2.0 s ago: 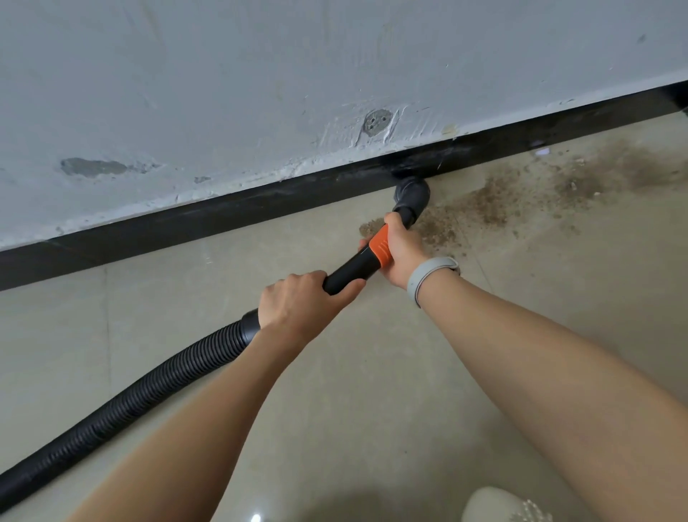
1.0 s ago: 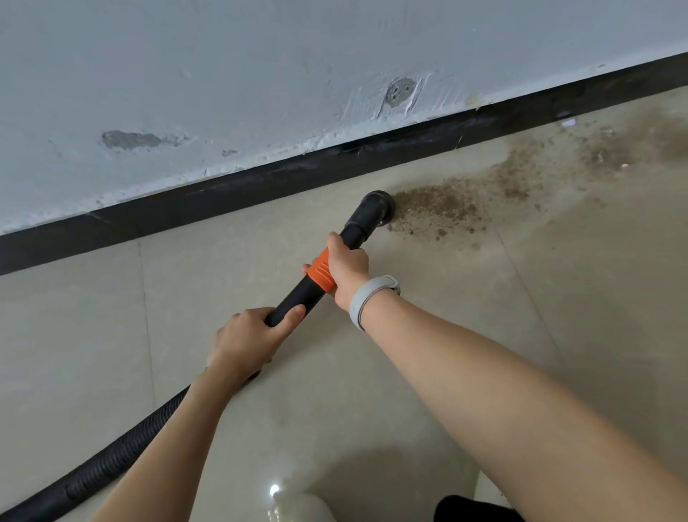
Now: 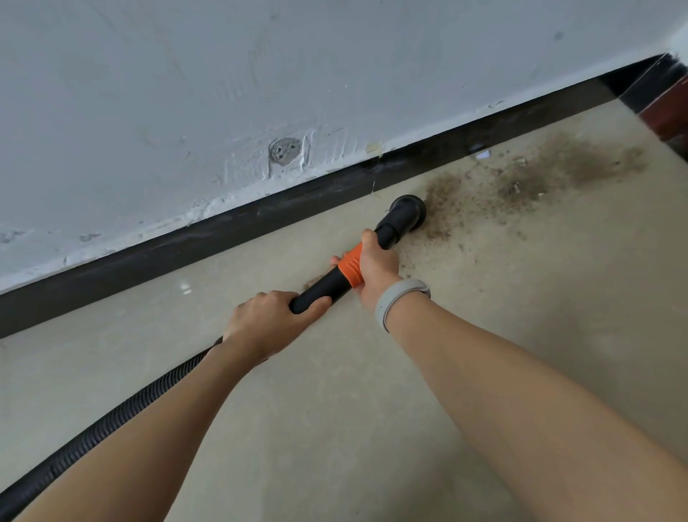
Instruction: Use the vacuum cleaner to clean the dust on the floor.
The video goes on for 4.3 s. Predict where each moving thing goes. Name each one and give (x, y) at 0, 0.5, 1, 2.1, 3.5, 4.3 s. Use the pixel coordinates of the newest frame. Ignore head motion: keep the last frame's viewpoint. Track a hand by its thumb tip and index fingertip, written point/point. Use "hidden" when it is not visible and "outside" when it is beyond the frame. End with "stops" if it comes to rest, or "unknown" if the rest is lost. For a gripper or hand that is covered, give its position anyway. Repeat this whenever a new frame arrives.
black vacuum hose and wand with orange collar: (350, 267) (356, 269) (206, 337) (257, 361) (285, 357) outside
left hand: (326, 295)/(302, 318) (331, 302)/(298, 325) (174, 384)/(139, 415) (218, 402)/(189, 426) (248, 415)/(200, 428) outside
right hand: (356, 236)/(359, 249) (359, 236)/(360, 248) (206, 299)/(208, 311) (266, 324)/(269, 330) (301, 309)/(297, 321) outside

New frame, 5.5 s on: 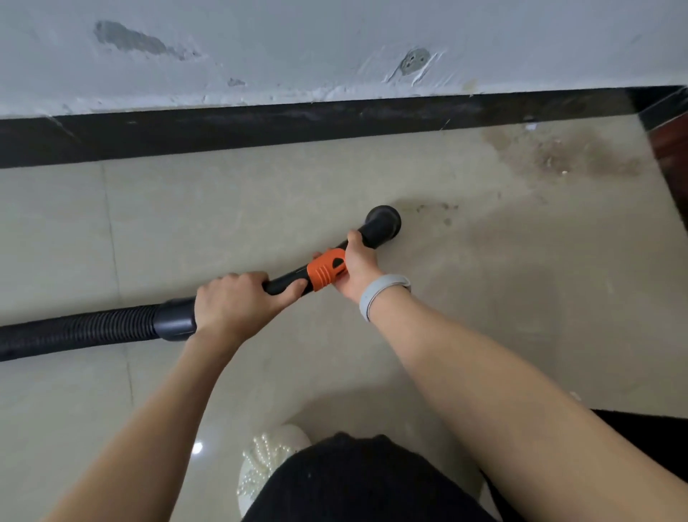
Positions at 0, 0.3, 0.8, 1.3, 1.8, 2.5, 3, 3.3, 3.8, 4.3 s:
black vacuum hose and wand with orange collar: (324, 270) (356, 257) (406, 251) (454, 270) (416, 322) (434, 293) (354, 469) (353, 440) (372, 346) (360, 381)
left hand: (303, 279)/(261, 300) (338, 267)/(302, 287) (396, 252)/(371, 280) (453, 277)/(443, 302) (411, 330)/(388, 365) (427, 311)/(398, 338) (293, 489)/outside (293, 481)/(317, 517) (378, 387)/(345, 410) (349, 414)/(335, 422)
right hand: (342, 235)/(338, 244) (371, 217)/(360, 234) (423, 213)/(403, 238) (457, 228)/(441, 254) (427, 277)/(410, 304) (442, 248)/(427, 270) (368, 393)/(352, 432) (364, 376)/(355, 406) (365, 296)/(360, 310) (370, 311)/(370, 330)

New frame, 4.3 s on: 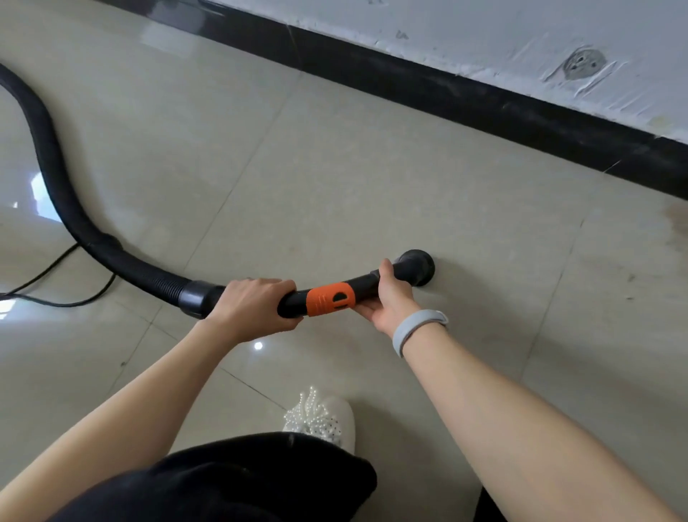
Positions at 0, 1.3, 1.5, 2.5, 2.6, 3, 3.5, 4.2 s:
black vacuum hose and wand with orange collar: (328, 298) (500, 259) (503, 286) (551, 284) (530, 280) (548, 300) (575, 223) (639, 229)
left hand: (300, 306)/(287, 299) (459, 267)/(426, 249) (476, 282)/(441, 270) (512, 289)/(483, 304) (500, 288)/(471, 308) (531, 305)/(499, 321) (530, 245)/(491, 256) (571, 251)/(535, 253)
right hand: (379, 262)/(369, 278) (524, 229)/(514, 245) (528, 267)/(509, 276) (581, 258)/(563, 267) (554, 255)/(538, 263) (580, 272)/(547, 291) (606, 193)/(583, 215) (676, 200)/(650, 221)

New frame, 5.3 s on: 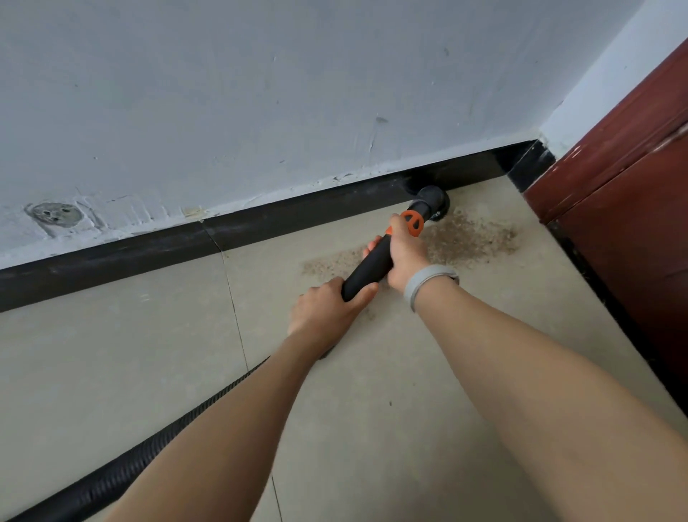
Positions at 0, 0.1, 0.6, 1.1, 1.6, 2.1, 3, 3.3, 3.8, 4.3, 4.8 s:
black vacuum hose and wand with orange collar: (406, 226) (425, 218) (356, 248) (229, 335) (258, 314) (357, 286) (461, 218) (404, 237) (323, 286) (268, 350) (274, 433)
left hand: (373, 282)/(346, 300) (391, 273)/(363, 290) (321, 329)/(298, 347) (197, 446)/(182, 472) (227, 411)/(216, 436) (334, 364)/(319, 386) (431, 269)/(402, 270) (373, 297)/(345, 296) (292, 366)/(259, 370) (227, 438)/(197, 451) outside
right hand: (382, 220)/(381, 235) (400, 212)/(400, 228) (326, 244)/(326, 265) (199, 343)/(210, 350) (233, 318)/(243, 329) (331, 290)/(332, 304) (437, 208)/(429, 230) (376, 230)/(371, 251) (293, 282)/(291, 300) (237, 348)/(235, 367) (282, 387)/(278, 405)

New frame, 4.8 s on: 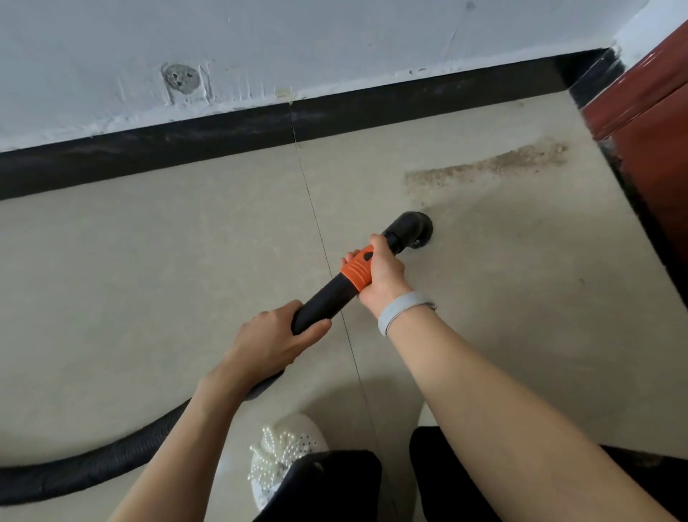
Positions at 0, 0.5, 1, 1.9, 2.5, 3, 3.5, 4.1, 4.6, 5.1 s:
black vacuum hose and wand with orange collar: (359, 269) (347, 247) (401, 263) (362, 253) (348, 215) (332, 210) (419, 241) (380, 212) (403, 224) (452, 271)
left hand: (326, 318)/(308, 324) (324, 292)/(296, 307) (366, 292)/(333, 296) (344, 282)/(313, 297) (330, 247)/(307, 266) (316, 241)/(295, 265) (405, 267)/(385, 283) (376, 241)/(362, 270) (395, 253)/(383, 279) (433, 294)/(420, 305)
right hand: (362, 241)/(360, 253) (356, 219)/(353, 233) (413, 237)/(406, 249) (377, 225)/(367, 236) (361, 189)/(351, 203) (342, 179)/(335, 198) (422, 204)/(408, 237) (380, 176)/(380, 202) (411, 189)/(404, 214) (463, 230)/(442, 264)

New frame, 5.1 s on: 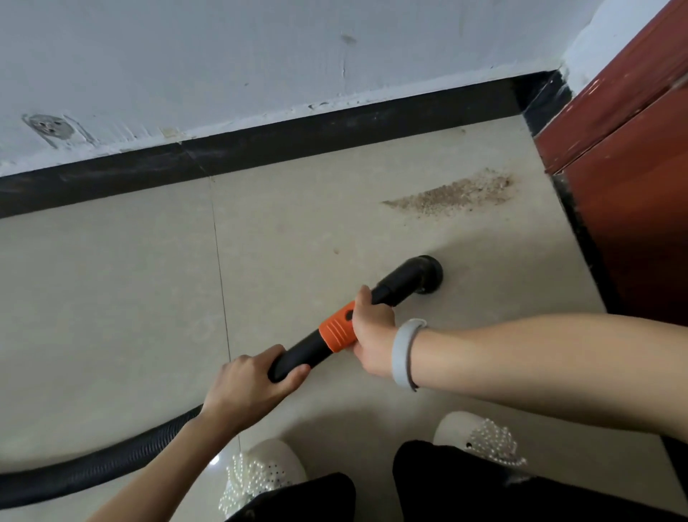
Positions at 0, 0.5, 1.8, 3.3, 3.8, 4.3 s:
black vacuum hose and wand with orange collar: (340, 328) (252, 258) (350, 228) (420, 266) (386, 273) (411, 362)
left hand: (303, 358)/(278, 372) (235, 303)/(222, 334) (323, 262)/(297, 281) (392, 290)/(363, 287) (356, 300)/(323, 296) (358, 368)/(342, 339)
right hand: (358, 282)/(353, 311) (248, 223)/(251, 242) (359, 189)/(352, 214) (441, 229)/(430, 253) (397, 242)/(392, 257) (436, 339)/(424, 348)

